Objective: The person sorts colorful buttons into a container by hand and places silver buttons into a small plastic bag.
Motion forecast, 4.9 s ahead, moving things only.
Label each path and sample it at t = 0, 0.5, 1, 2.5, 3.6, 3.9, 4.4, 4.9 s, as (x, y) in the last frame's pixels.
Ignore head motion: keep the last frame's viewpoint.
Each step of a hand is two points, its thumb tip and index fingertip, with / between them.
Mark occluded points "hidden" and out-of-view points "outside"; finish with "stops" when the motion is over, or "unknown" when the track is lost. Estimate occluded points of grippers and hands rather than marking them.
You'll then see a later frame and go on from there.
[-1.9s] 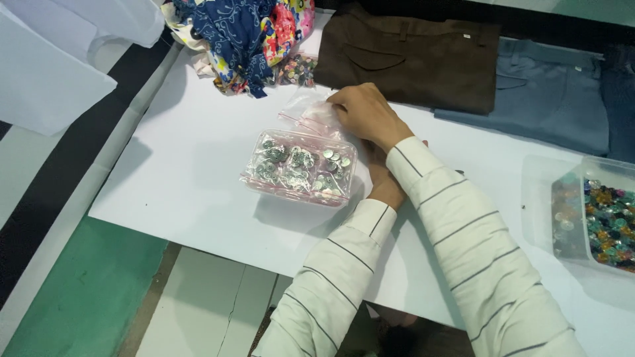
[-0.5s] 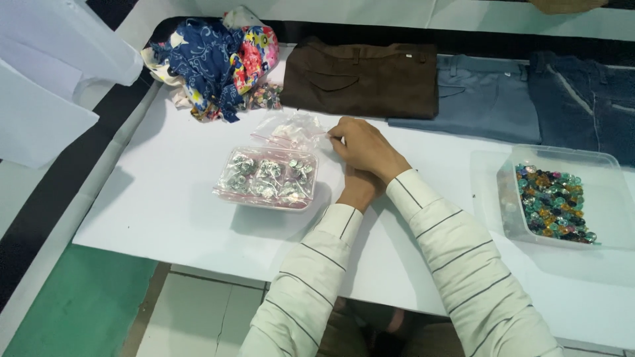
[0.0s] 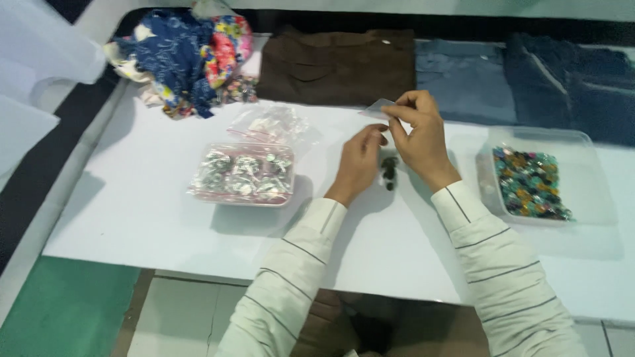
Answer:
small clear zip bag: (379, 109) (393, 113) (396, 111) (396, 115) (409, 130) (405, 127) (381, 120) (390, 123)
silver button: hidden hidden hidden hidden hidden hidden (396, 159) (419, 121)
left hand: (377, 132)/(387, 128) (389, 119)/(395, 120) (401, 122)/(401, 134) (400, 132)/(403, 124) (407, 149)/(417, 117) (408, 142)/(409, 114) (393, 127)/(383, 104) (401, 132)/(390, 109)
right hand: (392, 118)/(384, 109) (399, 136)/(394, 116) (407, 133)/(403, 113) (406, 140)/(409, 123) (417, 131)/(414, 126) (419, 122)/(411, 125) (408, 161)/(392, 157) (421, 123)/(414, 118)

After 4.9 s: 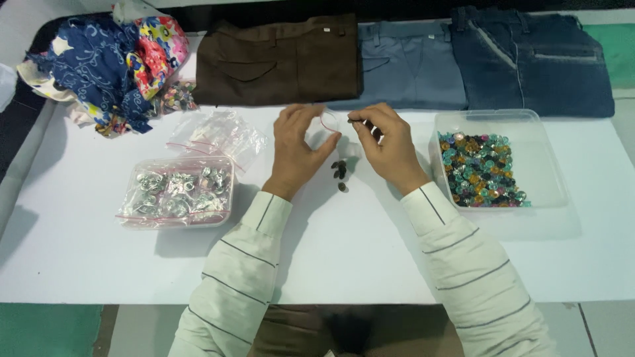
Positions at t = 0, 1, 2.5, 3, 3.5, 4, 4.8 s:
small clear zip bag: (326, 125) (322, 125) (323, 125) (337, 131) (309, 110) (314, 116) (335, 131)
silver button: (341, 169) (341, 169) (341, 169) (347, 118) hidden hidden hidden
left hand: (340, 133)/(325, 110) (337, 130)/(323, 105) (339, 127)/(323, 104) (353, 140)/(341, 114) (321, 113)/(306, 96) (329, 119)/(312, 98) (351, 141)/(340, 113)
right hand: (356, 123)/(349, 118) (350, 167)/(336, 167) (350, 169)/(338, 165) (355, 122)/(347, 115) (350, 128)/(349, 118) (343, 176)/(342, 176) (345, 130)/(349, 121)

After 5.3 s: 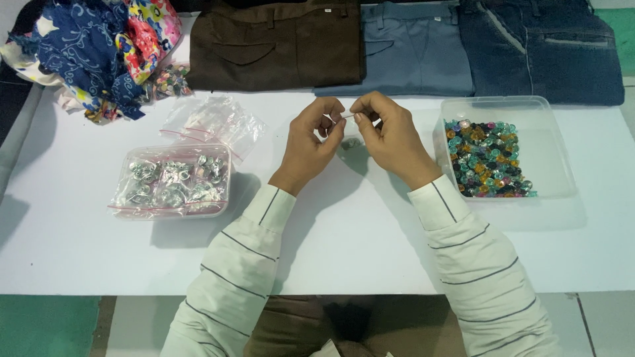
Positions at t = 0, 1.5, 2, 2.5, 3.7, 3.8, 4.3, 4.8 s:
small clear zip bag: (339, 121) (338, 135) (340, 143) (340, 175) (342, 194) (342, 194) (342, 194) (334, 181)
left hand: (342, 122)/(344, 110) (314, 126)/(314, 123) (318, 138)/(318, 136) (315, 168)/(315, 165) (319, 180)/(318, 178) (320, 178)/(318, 177) (317, 181)/(314, 180) (310, 180)/(308, 180)
right hand: (358, 115)/(351, 112) (329, 149)/(345, 135) (345, 159)/(353, 147) (343, 189)/(353, 177) (179, 236)/(204, 190) (175, 234)/(191, 191) (215, 199)/(214, 172) (334, 193)/(335, 181)

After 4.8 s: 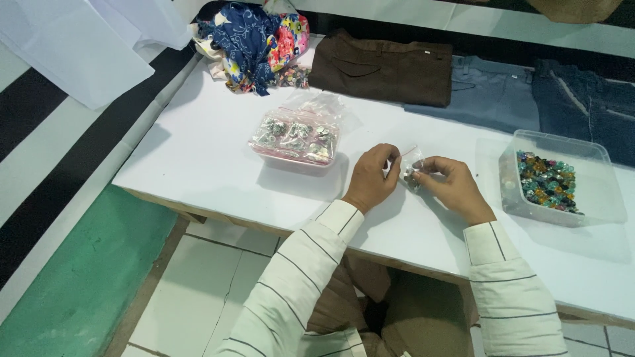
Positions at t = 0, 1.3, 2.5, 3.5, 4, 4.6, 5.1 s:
small clear zip bag: (412, 169) (344, 135) (324, 137) stops
pile of colorful buttons: (548, 182) (548, 182) (548, 182) (548, 182) (548, 182) (529, 183) (531, 183)
left hand: (398, 158)/(397, 158) (327, 167)/(328, 154) (339, 177)/(325, 152) (411, 196)/(408, 168) (446, 174)/(445, 138) (536, 157)/(550, 138) (535, 157)/(545, 147)
right hand: (413, 176)/(414, 168) (349, 129)/(349, 113) (338, 141)/(336, 121) (413, 180)/(420, 161) (470, 165)/(465, 179) (536, 186)/(532, 177) (538, 176)/(530, 161)

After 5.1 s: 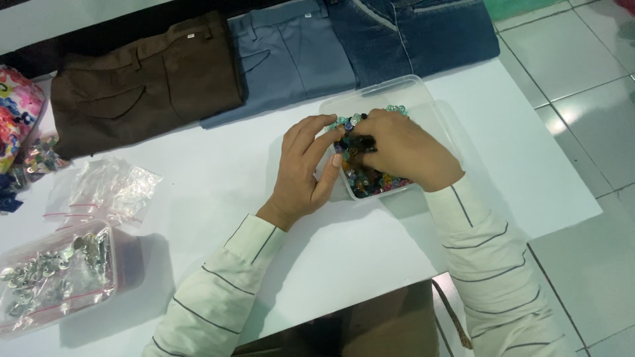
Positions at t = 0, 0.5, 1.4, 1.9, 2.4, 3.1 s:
right hand: (364, 155)/(353, 136) (389, 123)/(379, 113) (388, 124)/(385, 109) (395, 134)/(391, 129) (383, 131)/(377, 125) (377, 128)/(371, 124)

